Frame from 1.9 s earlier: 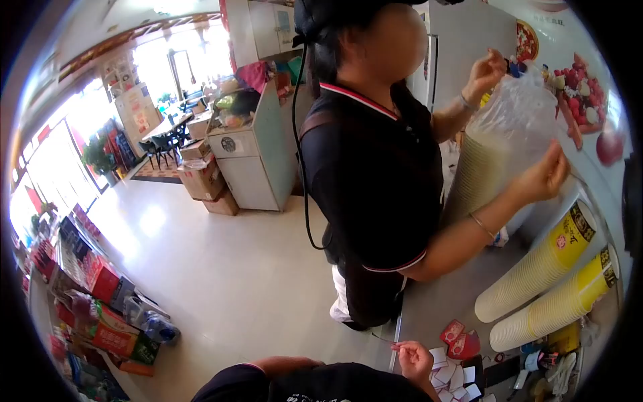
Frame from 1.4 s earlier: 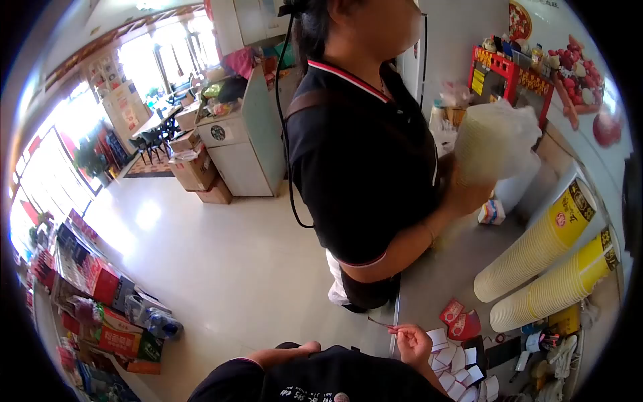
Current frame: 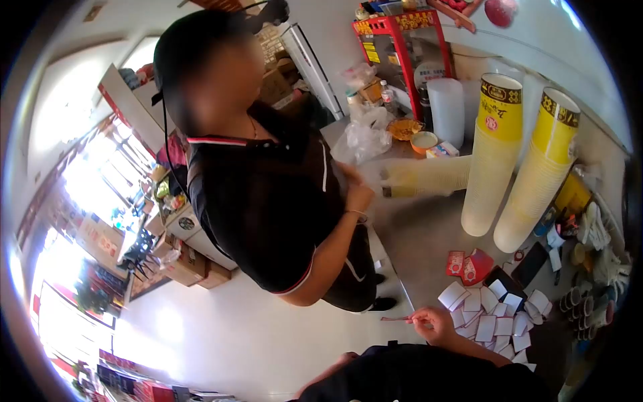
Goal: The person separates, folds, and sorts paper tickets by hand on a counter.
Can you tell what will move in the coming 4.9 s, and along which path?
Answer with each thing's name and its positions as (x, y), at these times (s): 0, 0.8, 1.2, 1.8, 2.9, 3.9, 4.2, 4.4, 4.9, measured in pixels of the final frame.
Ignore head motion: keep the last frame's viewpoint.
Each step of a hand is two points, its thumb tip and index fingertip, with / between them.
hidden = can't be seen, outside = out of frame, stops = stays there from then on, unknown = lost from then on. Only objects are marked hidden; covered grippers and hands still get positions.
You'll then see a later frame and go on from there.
red sticker ticket: (396, 319) (391, 322) (409, 303) (407, 288) (403, 233) stops
red sticker ticket: (455, 263) (455, 263) (455, 263) (455, 263) (455, 263) (426, 278) (412, 308) (414, 304) (418, 295)
left hand: (364, 358)/(363, 357) (353, 361)/(350, 358) (349, 360)/(347, 357) (340, 360)/(338, 359) (335, 372)/(336, 371) (343, 366)/(343, 365) (369, 342)/(370, 340) (402, 318)/(406, 317) (412, 303)/(417, 303)
right hand: (415, 322)/(414, 320) (414, 321)/(414, 317) (429, 305)/(429, 302) (432, 290)/(433, 286) (443, 271)/(444, 260) (425, 303)/(428, 283) (413, 325)/(414, 314) (418, 315)/(417, 304) (425, 297)/(428, 286)

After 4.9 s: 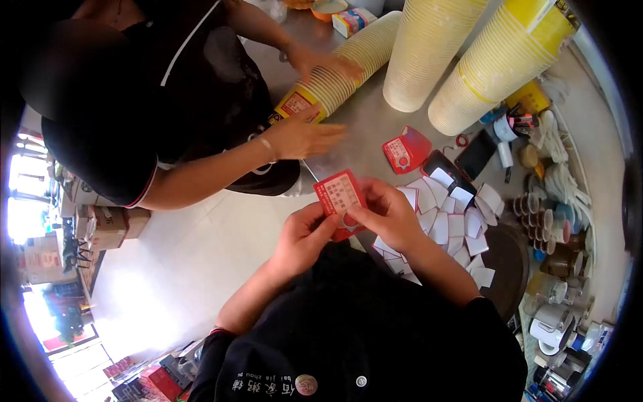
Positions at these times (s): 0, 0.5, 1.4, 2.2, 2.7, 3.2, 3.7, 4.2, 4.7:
red sticker ticket: (341, 199) (358, 179) (338, 199) (339, 195) (422, 180) (410, 154) (391, 153) (391, 152) (377, 153)
red sticker ticket: hidden hidden hidden hidden (415, 147) (415, 147) (385, 143) (386, 182) (394, 201)
left hand: (333, 216)/(342, 212) (339, 218)/(342, 214) (337, 221)/(340, 218) (362, 222)/(363, 217) (357, 216)/(357, 216) (401, 178)/(396, 174) (380, 166)/(372, 147) (368, 201)/(355, 176) (364, 210)/(363, 186)
right hand: (353, 206)/(354, 186) (365, 182)/(364, 179) (358, 208)/(363, 186) (377, 224)/(376, 214) (446, 182)/(446, 176) (434, 183)/(439, 174) (418, 180)/(421, 170) (417, 183)/(422, 172) (410, 185)/(413, 176)

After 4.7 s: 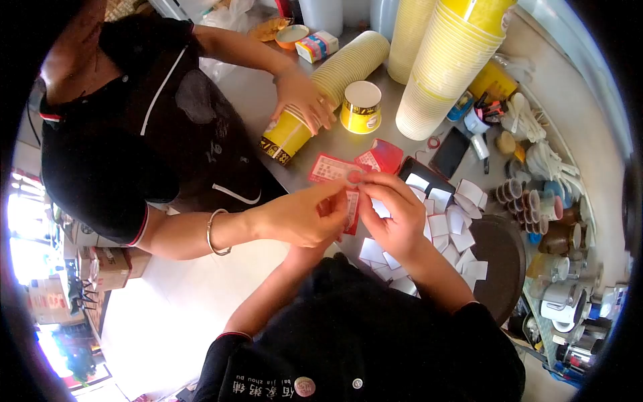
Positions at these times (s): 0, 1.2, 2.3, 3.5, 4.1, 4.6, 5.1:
red sticker ticket: (338, 171) (275, 136) stops
red sticker ticket: (349, 212) (352, 193) (457, 170) (368, 160) (331, 161) (331, 164) (338, 167)
red sticker ticket: hidden hidden (372, 166) (337, 182) (332, 211) (331, 217) (335, 217)
left hand: (340, 225)/(335, 203) (325, 218)/(331, 216) (363, 221)/(363, 222) (344, 197)/(325, 170) (337, 228)/(328, 214) (334, 231)/(329, 223) (338, 228)/(334, 218)
right hand: (368, 194)/(367, 186) (361, 198)/(355, 191) (462, 194)/(462, 190) (394, 182)/(396, 171) (358, 187)/(362, 180) stops

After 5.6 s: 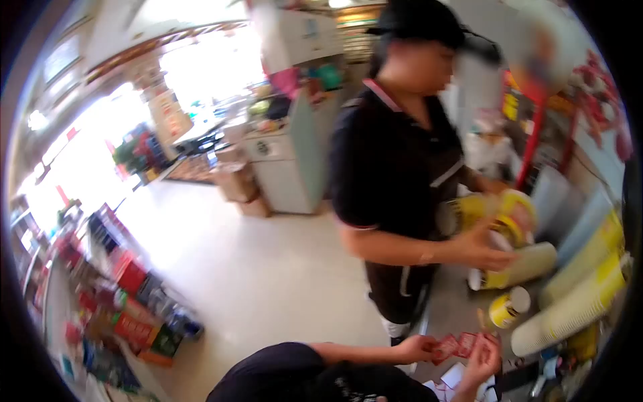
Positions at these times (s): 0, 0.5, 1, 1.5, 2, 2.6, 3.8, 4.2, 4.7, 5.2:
red sticker ticket: (482, 322) (488, 338) (485, 329) (480, 323) (484, 322) (488, 225) stops
red sticker ticket: (445, 348) (440, 355) (439, 345) (447, 348) (450, 349) (470, 335) (472, 332) (469, 330) (505, 367) (514, 362)
left hand: (438, 356)/(438, 350) (437, 360)/(437, 354) (432, 356)/(435, 353) (433, 356)/(428, 359) (431, 356)/(431, 357) (444, 349)/(446, 349) (441, 346)/(444, 346) (445, 352)/(446, 351) (440, 363)/(441, 362) (461, 348)/(465, 329)
right hand: (481, 344)/(485, 339) (483, 344)/(486, 339) (480, 342)/(483, 336) (482, 343)/(487, 342) (484, 342)/(491, 340) (467, 341)/(466, 337) (460, 344)/(465, 340) (450, 358)/(454, 352) (500, 381)/(500, 379) (508, 385)/(509, 379)

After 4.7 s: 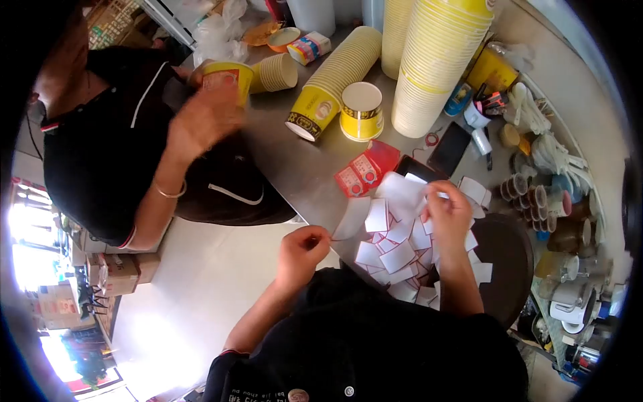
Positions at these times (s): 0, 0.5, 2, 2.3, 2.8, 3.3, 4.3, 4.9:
red sticker ticket: (404, 191) (409, 177) (321, 168) (313, 173) (313, 173) (290, 165) hidden (215, 102)
red sticker ticket: (350, 181) (345, 182) (323, 219) (322, 223) (323, 224) (322, 221) (319, 209) (274, 226)
left hand: (333, 242)/(333, 239) (350, 192)/(334, 173) (328, 233)/(326, 223) (328, 238)/(327, 232) (330, 237)/(330, 232) (330, 236)/(329, 227) (302, 237)/(304, 234) (308, 240)/(309, 239)
right hand: (424, 194)/(422, 192) (439, 190)/(434, 183) (351, 190)/(350, 182) (344, 194)/(342, 186) (344, 194)/(342, 186) (332, 194)/(331, 177) (327, 202)/(327, 190) (316, 244)/(312, 233)

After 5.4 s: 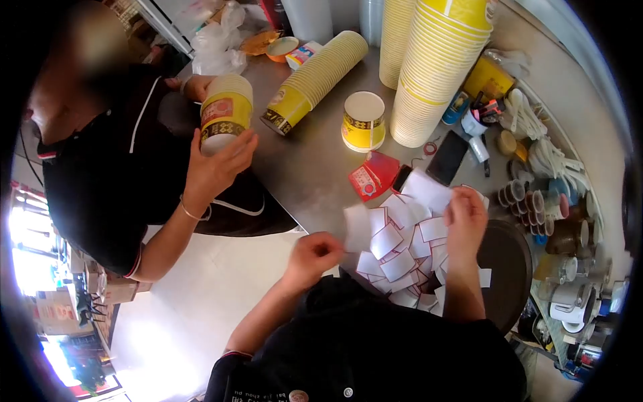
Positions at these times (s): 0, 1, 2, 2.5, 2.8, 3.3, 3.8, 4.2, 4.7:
red sticker ticket: (427, 191) (392, 188) (302, 200) (208, 101) stops
red sticker ticket: (364, 182) (330, 220) (252, 280) (257, 273) (303, 259) (286, 264) (237, 278) (321, 255) (380, 209)
left hand: (343, 252)/(344, 250) (342, 226)/(322, 203) (259, 284)/(253, 264) (270, 277)/(276, 273) (293, 272)/(300, 269) (277, 277)/(283, 273) (276, 282)/(282, 282) (301, 270)/(305, 269) (373, 196)/(358, 182)
right hand: (447, 197)/(446, 196) (417, 194)/(414, 190) (285, 244)/(279, 236) (280, 267)/(285, 234) (313, 259)/(308, 263) (300, 264)/(295, 262) (285, 292)/(284, 279) (351, 247)/(351, 243) (418, 208)/(414, 203)

